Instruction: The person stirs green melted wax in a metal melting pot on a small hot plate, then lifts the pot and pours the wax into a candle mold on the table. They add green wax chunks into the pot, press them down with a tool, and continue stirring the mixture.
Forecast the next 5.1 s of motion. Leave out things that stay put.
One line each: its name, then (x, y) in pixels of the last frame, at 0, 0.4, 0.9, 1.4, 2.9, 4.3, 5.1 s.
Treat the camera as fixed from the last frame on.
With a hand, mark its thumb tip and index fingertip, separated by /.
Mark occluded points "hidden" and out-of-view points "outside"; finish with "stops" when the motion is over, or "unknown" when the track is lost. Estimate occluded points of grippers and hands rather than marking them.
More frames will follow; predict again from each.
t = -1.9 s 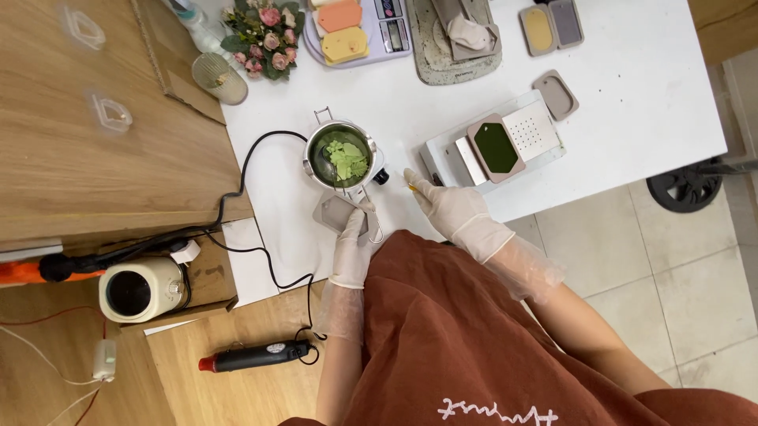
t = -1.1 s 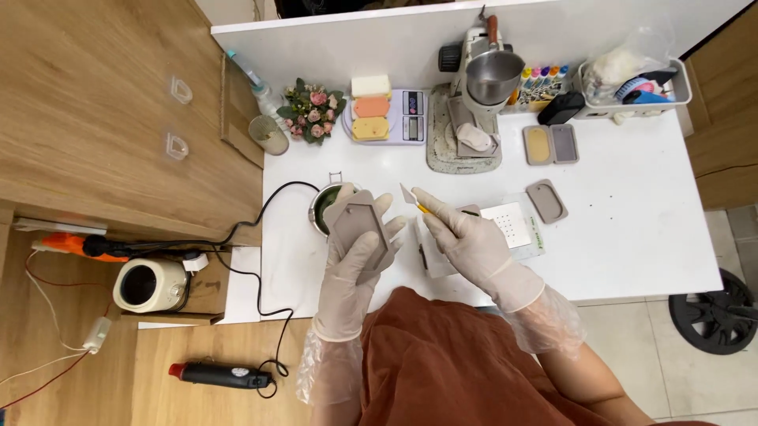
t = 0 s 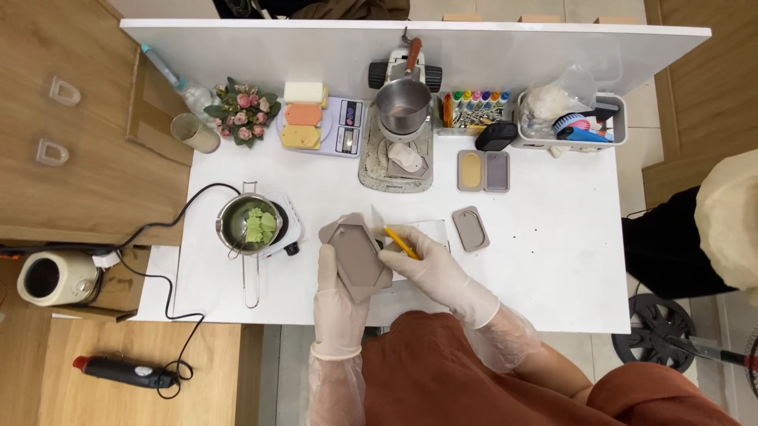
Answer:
gray hexagonal silicone mold: (356, 256) (419, 206) (448, 168) stops
yellow craft knife: (399, 241) (443, 207) (467, 164) (444, 185) (497, 227) stops
small metal spoon: (240, 235) (240, 235) (240, 235) (240, 235) (240, 235) (258, 215) (251, 212)
left hand: (322, 249)/(351, 225) (353, 238)/(365, 221) (330, 248)/(353, 234) (335, 247)/(355, 234) (221, 305)/(237, 284) (254, 265)/(277, 268) (250, 261)/(273, 266)
right hand: (385, 251)/(382, 229) (430, 223)/(424, 214) (458, 171)/(468, 164) (443, 194)/(446, 185) (507, 193)/(512, 186) (259, 212)/(262, 211) (253, 204)/(264, 204)

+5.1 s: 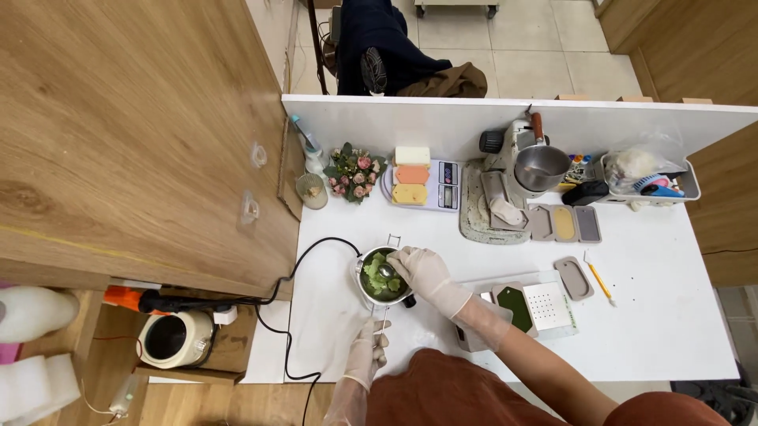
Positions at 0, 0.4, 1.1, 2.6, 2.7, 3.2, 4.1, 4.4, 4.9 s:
right hand: (393, 260)/(399, 260) (397, 265)/(398, 271) (393, 263)/(392, 266) (405, 270)/(402, 271) (403, 266)/(398, 264) (407, 268)/(401, 273) (408, 262)/(401, 265) (405, 269)/(404, 265) (408, 263)/(403, 263)

